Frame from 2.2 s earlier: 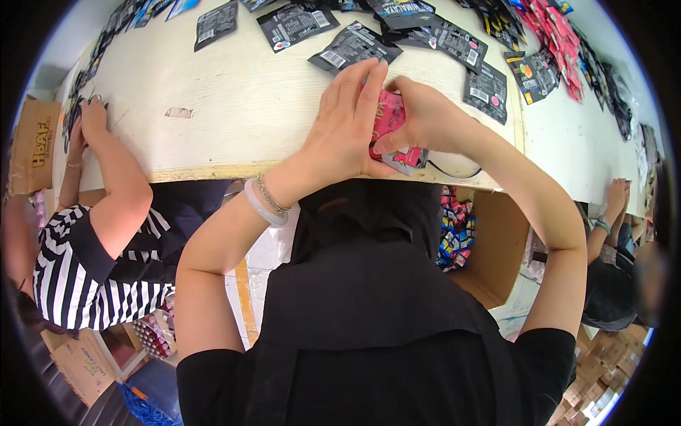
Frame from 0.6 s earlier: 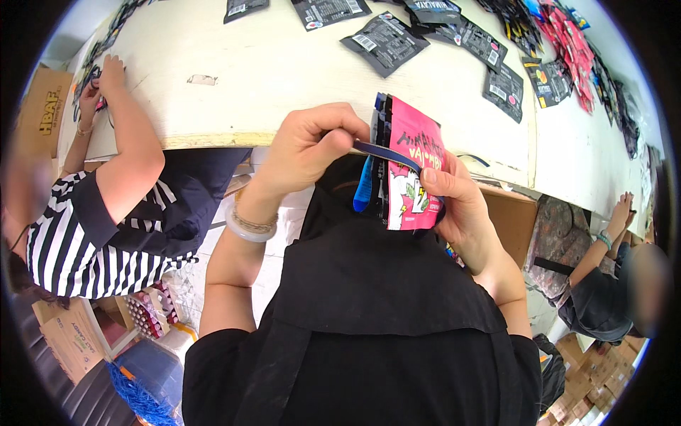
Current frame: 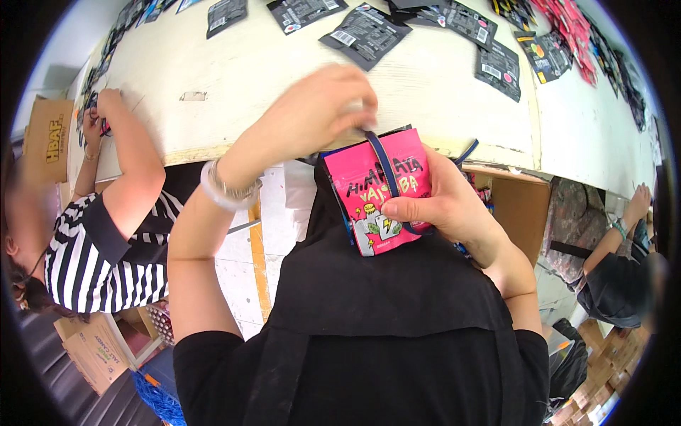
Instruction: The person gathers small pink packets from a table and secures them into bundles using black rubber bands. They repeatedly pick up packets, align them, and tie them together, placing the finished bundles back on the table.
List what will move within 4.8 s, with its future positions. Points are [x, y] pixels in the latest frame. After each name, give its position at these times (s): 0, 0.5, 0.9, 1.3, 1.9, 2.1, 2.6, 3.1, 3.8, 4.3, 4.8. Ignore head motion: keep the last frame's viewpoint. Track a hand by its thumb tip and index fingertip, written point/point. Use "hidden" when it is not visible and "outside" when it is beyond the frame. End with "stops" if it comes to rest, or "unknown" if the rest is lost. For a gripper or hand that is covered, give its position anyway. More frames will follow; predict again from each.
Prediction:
stack of candy packets with pink top: [379, 192] [376, 203] [365, 196] [357, 188] [386, 155] [404, 150] [449, 150] [443, 123] [388, 227] [411, 144] [411, 121]
dark navy ribbon: [385, 170] [375, 203] [376, 204] [368, 208] [397, 151] [412, 132] [423, 80] [471, 100] [405, 214] [431, 140] [432, 121]
left hand: [372, 107]/[362, 104] [369, 181]/[374, 171] [354, 170]/[358, 155] [339, 160]/[357, 139] [405, 128]/[406, 94] [417, 96]/[410, 72] [368, 53]/[382, 37] [416, 97]/[419, 89] [301, 197]/[410, 144] [382, 198]/[367, 144] [396, 198]/[389, 176]
right hand: [383, 208]/[375, 157] [372, 227]/[369, 162] [406, 224]/[394, 210] [405, 233]/[394, 203] [391, 172]/[380, 116] [404, 159]/[394, 117] [486, 163]/[435, 109] [469, 141]/[440, 79] [399, 242]/[387, 195] [415, 155]/[413, 128] [428, 121]/[411, 111]

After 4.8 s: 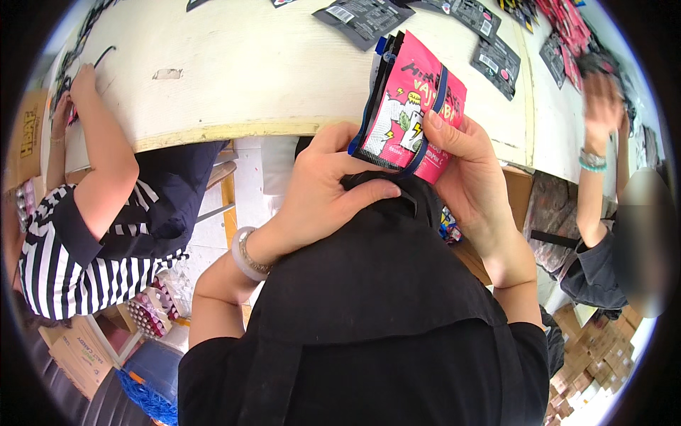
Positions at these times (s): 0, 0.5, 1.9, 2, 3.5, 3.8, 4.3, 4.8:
stack of candy packets with pink top: [413, 109] [450, 97] [426, 179] [428, 182] [347, 198] [318, 199] [338, 192] [363, 193]
dark navy ribbon: [435, 110] [402, 128] [442, 203] [444, 206] [339, 194] [364, 187] [338, 191] [370, 196]
left hand: [390, 189]/[384, 165] [377, 110]/[374, 104] [399, 183]/[410, 163] [396, 185]/[404, 168] [337, 213]/[347, 181] [287, 180]/[323, 177] [334, 206]/[342, 172] [363, 212]/[360, 184]
right hand: [435, 111]/[413, 97] [497, 101]/[454, 79] [462, 189]/[417, 156] [465, 191]/[418, 161] [406, 188]/[408, 200] [404, 188]/[396, 175] [394, 196]/[395, 199] [387, 207]/[377, 193]

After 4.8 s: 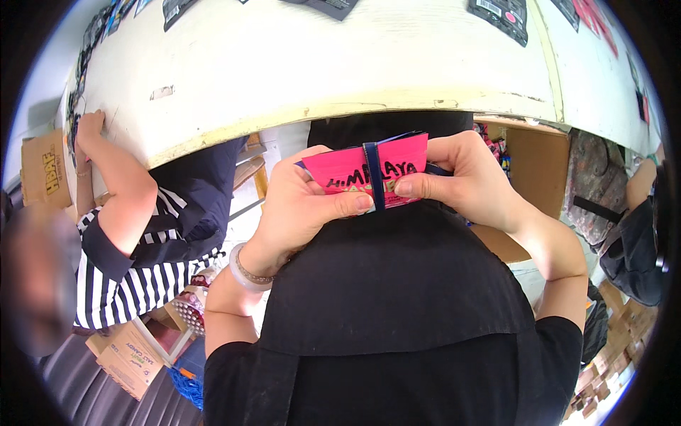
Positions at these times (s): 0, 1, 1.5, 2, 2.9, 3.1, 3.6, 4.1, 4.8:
stack of candy packets with pink top: [367, 174] [379, 187] [360, 53] [362, 60] [382, 69] [379, 67] [370, 90] [375, 99] [379, 100]
dark navy ribbon: [375, 176] [386, 184] [351, 51] [371, 67] [359, 97] [375, 68] [369, 75] [367, 89] [370, 94]
left hand: [370, 194]/[365, 163] [352, 205]/[336, 203] [335, 51]/[329, 57] [354, 65]/[370, 45] [380, 58]/[379, 46] [378, 60]/[378, 48] [358, 69]/[359, 57] [357, 75]/[349, 86] [378, 124]/[367, 124]
right hand: [392, 187]/[383, 171] [399, 188]/[412, 208] [367, 39]/[390, 61] [378, 46]/[406, 65] [369, 62]/[339, 35] [401, 53]/[387, 38] [395, 75]/[393, 68] [396, 106]/[377, 89] [388, 95]/[387, 87]

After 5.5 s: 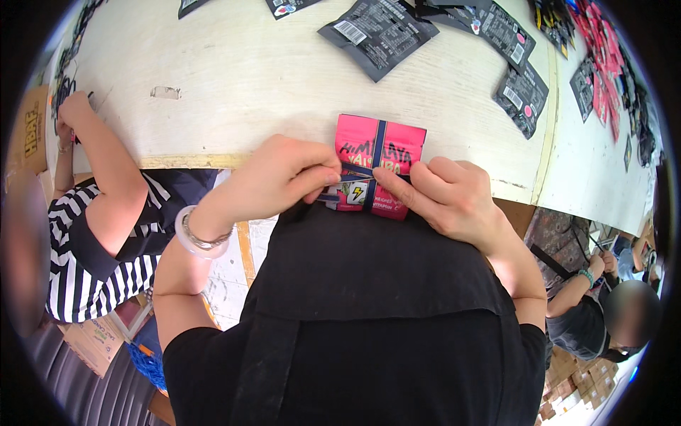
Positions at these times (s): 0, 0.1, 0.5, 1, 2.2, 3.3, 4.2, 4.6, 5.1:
left hand: [331, 177]/[324, 181] [318, 183]/[312, 186] [357, 189]/[358, 181] [376, 171]/[367, 138] [363, 170]/[369, 159] [359, 176]/[361, 165] [347, 188]/[341, 155] [360, 173]/[358, 141] [359, 168]/[361, 155]
right hand: [417, 196]/[384, 172] [417, 201]/[384, 175] [418, 192]/[387, 163] [377, 177]/[387, 162] [403, 182]/[402, 172] [375, 139]/[375, 135] [374, 110]/[374, 109] [354, 92]/[360, 89] [394, 173]/[393, 168]

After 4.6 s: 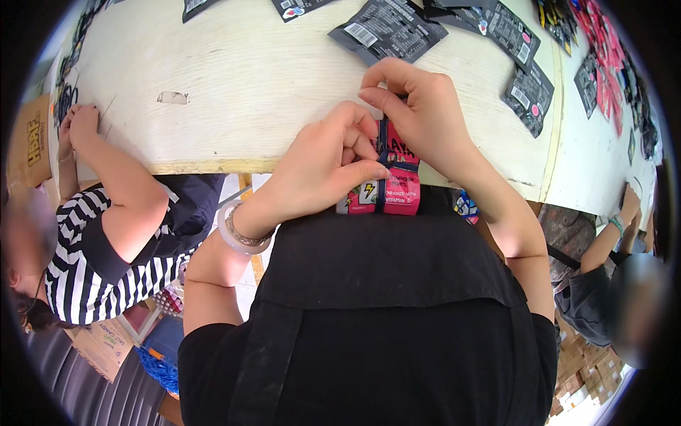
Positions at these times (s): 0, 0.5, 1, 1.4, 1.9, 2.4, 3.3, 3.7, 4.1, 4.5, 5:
left hand: [375, 172]/[372, 140] [374, 167]/[375, 154] [371, 165]/[376, 154] [370, 167]/[375, 155] [374, 170]/[358, 135] [372, 170]/[365, 152] [370, 174]/[359, 155] [371, 181]/[361, 155] [364, 172]/[367, 156] [365, 172]/[373, 156] [371, 176]/[376, 159]
right hand: [367, 93]/[372, 90] [408, 170]/[407, 166] [393, 167]/[390, 153] [387, 164]/[381, 138] [387, 167]/[372, 146] [385, 170]/[376, 143] [383, 166]/[381, 148] [385, 167]/[377, 157] [389, 171]/[387, 166] [391, 167]/[388, 160] [392, 168]/[392, 153]

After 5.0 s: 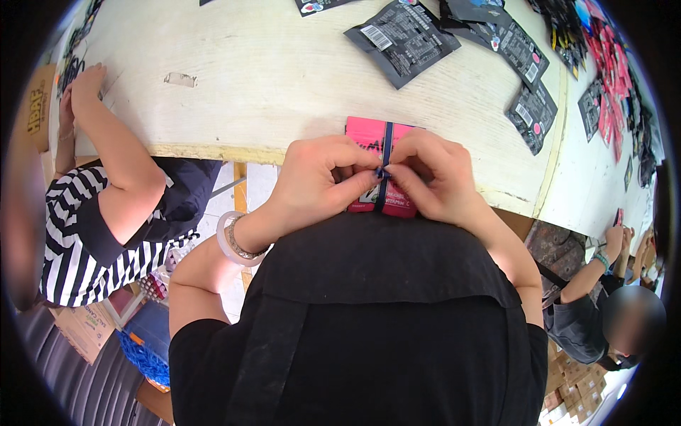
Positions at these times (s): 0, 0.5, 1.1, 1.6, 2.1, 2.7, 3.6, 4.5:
stack of candy packets with pink top: [383, 167] [392, 162] [379, 165] [386, 162] [382, 151] [378, 158] stops
dark navy ribbon: [383, 173] [398, 172] [379, 164] [393, 160] [383, 152] [386, 152] [385, 160] [384, 161]
left hand: [372, 179]/[378, 163] [371, 194]/[380, 188] [365, 172]/[368, 162] [377, 161]/[379, 148] [369, 148]/[373, 140] [372, 158]/[371, 151] [367, 153]/[368, 149] [350, 181]/[331, 132]
right hand: [393, 173]/[395, 159] [428, 151]/[436, 147] [388, 164]/[389, 157] [408, 114]/[401, 114] [404, 159]/[399, 150] [390, 159]/[388, 134] [407, 169]/[400, 157] [421, 179]/[438, 120]

